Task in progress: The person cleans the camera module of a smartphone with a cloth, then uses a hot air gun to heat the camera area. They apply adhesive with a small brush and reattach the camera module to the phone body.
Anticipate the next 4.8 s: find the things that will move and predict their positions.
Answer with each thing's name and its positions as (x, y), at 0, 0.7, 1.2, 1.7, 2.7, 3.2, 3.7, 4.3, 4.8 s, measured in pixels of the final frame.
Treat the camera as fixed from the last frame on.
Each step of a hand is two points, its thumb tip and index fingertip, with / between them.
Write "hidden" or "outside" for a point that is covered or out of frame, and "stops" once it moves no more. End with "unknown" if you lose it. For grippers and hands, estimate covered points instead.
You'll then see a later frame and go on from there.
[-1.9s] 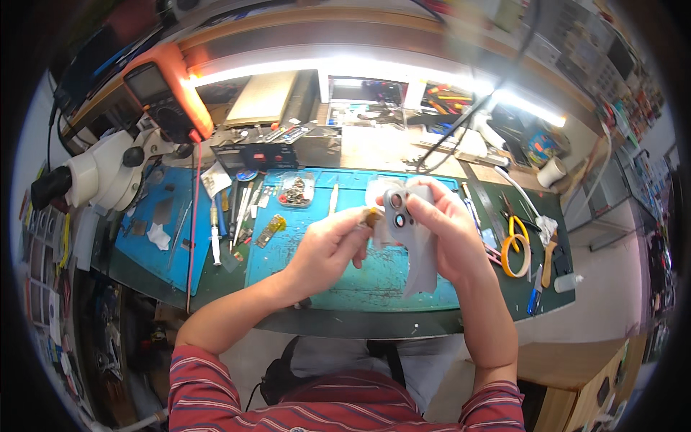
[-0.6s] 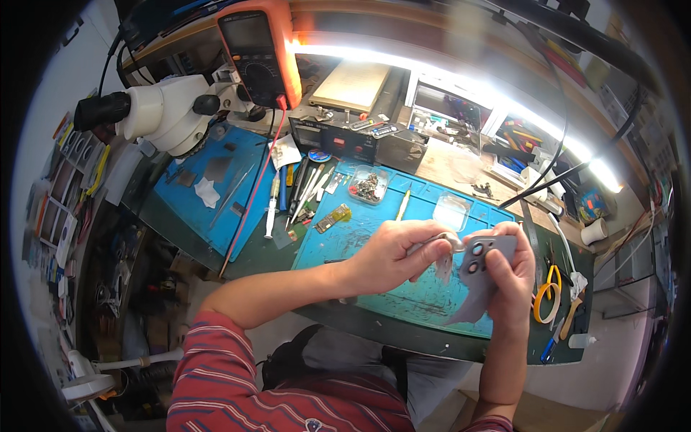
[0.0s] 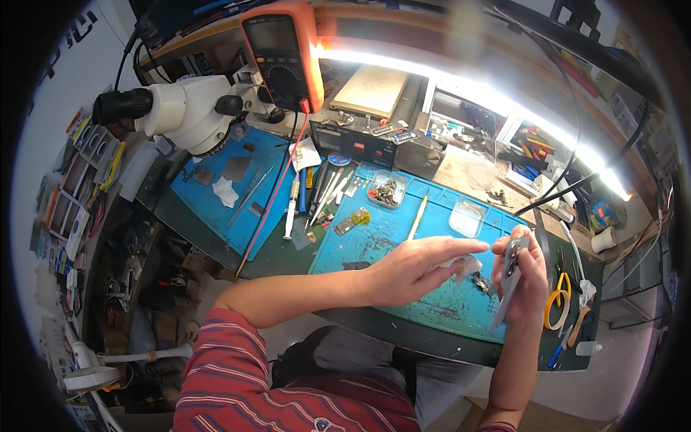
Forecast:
broken gray phone back panel with camera lenses: (507, 283) (482, 283) (476, 286) (476, 289) (476, 300) (476, 307) (478, 311) stops
small stained cleaning cloth: (465, 266) (446, 248) (435, 243) (421, 243) hidden hidden hidden hidden hidden
left hand: (458, 270)/(480, 248) (441, 247)/(461, 245) (440, 249)/(449, 247) (429, 253)/(436, 252) (441, 277)/(449, 272) stops
right hand: (524, 251)/(514, 236) (485, 260)/(485, 243) (475, 268)/(473, 249) (472, 269)/(470, 247) (468, 270)/(466, 252) (469, 270)/(465, 262) (468, 270)/(464, 266) (469, 270)/(465, 268) (481, 268)/(469, 252)

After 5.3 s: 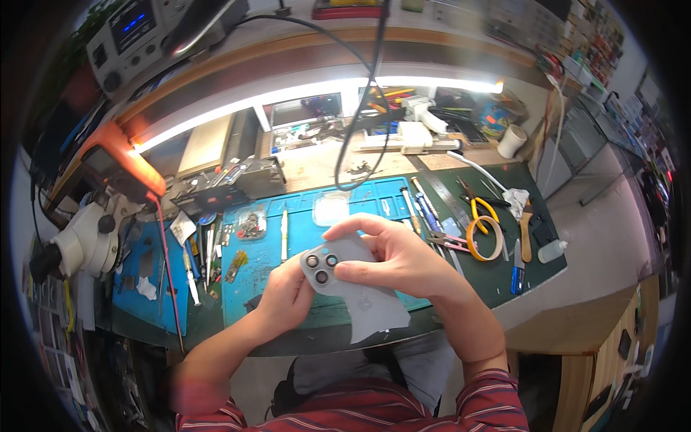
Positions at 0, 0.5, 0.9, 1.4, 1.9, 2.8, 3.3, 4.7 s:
broken gray phone back panel with camera lenses: (358, 287) (359, 287) (355, 290) (360, 289) (369, 282) (373, 281) (376, 278) (382, 272)
left hand: (313, 275)/(325, 262) (305, 273)/(315, 265) (303, 273)/(312, 266) (309, 278)/(315, 267) (323, 280)/(330, 265) (328, 279)/(333, 271) (330, 278)/(338, 260) (226, 203)/(229, 189)
right hand: (336, 273)/(325, 241) (333, 286)/(313, 243) (331, 282)/(316, 237) (332, 289)/(318, 243) (342, 286)/(327, 241) (353, 256)/(341, 250) (355, 244)/(344, 248) (361, 240)/(351, 243)

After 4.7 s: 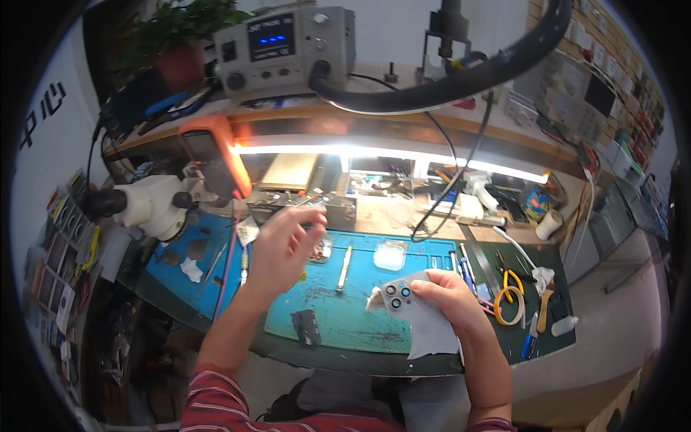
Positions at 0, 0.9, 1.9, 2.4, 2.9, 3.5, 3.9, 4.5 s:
black hot air gun: (449, 9) (449, 9) outside (240, 176) (225, 194) (177, 213) (211, 193) (317, 181)
left hand: (314, 225)/(319, 214) outside outside (223, 123)/(246, 137) (175, 152)/(230, 140) (115, 212)/(160, 128) (152, 171)/(196, 123) (324, 185)/(337, 136)
right hand: (413, 284)/(402, 285) (403, 290)/(391, 292) (409, 279)/(398, 281) (407, 274)/(396, 276) (401, 278)/(392, 279) (400, 281)/(388, 283) (404, 276)/(394, 276) (399, 278)/(386, 278)

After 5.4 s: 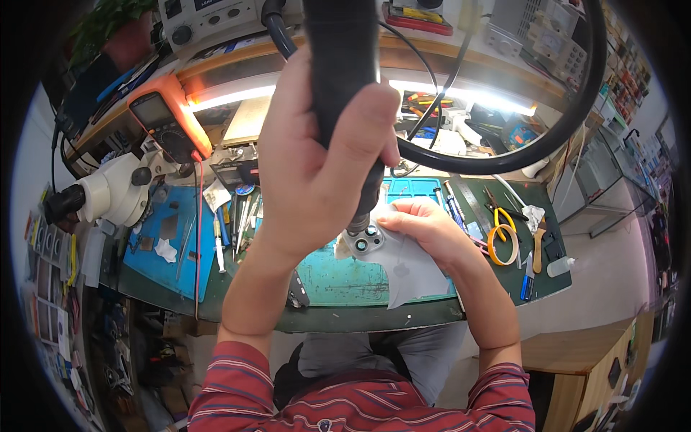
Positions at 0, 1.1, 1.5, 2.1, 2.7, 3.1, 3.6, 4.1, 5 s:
black hot air gun: (348, 103) (377, 96) (375, 95) (377, 97) (383, 99) (373, 99) (376, 99) (371, 97) (366, 110)
left hand: (375, 87)/(369, 39) (432, 129)/(393, 45) (443, 132)/(403, 46) (453, 125)/(414, 58) (448, 124)/(415, 67) (446, 125)/(414, 73) (443, 120)/(413, 75) (437, 115)/(410, 79) (371, 87)/(377, 29)

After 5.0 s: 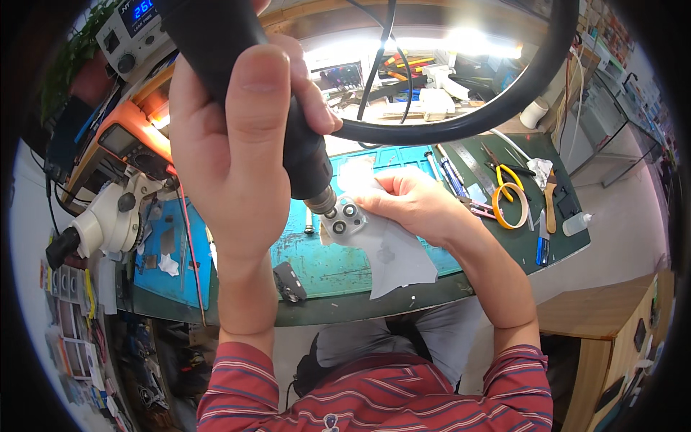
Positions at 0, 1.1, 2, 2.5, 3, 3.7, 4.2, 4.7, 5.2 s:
black hot air gun: (259, 86) (269, 55) (259, 68) (254, 79) (252, 89) (253, 93) (252, 90) (263, 90) (262, 90)
left hand: (215, 63)/outside (300, 78)/(291, 34) (294, 64)/(286, 30) (279, 55)/(281, 20) (290, 57)/(287, 33) (287, 67)/(283, 42) (280, 73)/(284, 43) (286, 68)/(291, 49) (274, 73)/(285, 37)

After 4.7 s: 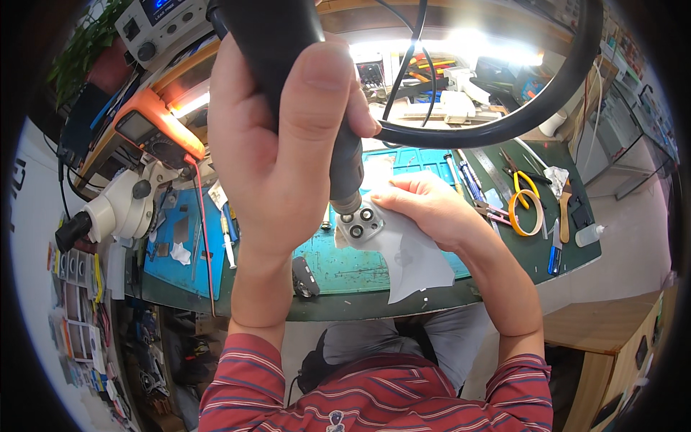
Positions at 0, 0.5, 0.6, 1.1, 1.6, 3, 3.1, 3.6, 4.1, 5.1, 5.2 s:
black hot air gun: (297, 81) (297, 81) (297, 82) (294, 81) (293, 78) (282, 78) (253, 76) (267, 62) (275, 51) stops
left hand: (324, 61)/(325, 42) (313, 64)/(319, 30) (312, 62)/(319, 29) (297, 60)/(313, 18) (283, 57)/(309, 4) (224, 86)/outside (200, 95)/(266, 8) (260, 81)/outside (290, 72)/outside (301, 63)/outside (293, 61)/outside
right hand: (373, 198)/(364, 207) (371, 196)/(365, 210) (370, 195)/(365, 209) (370, 195)/(366, 209) (372, 192)/(367, 206) (371, 191)/(375, 211) (372, 190)/(374, 210) (380, 185)/(377, 204) (382, 181)/(385, 206) stops

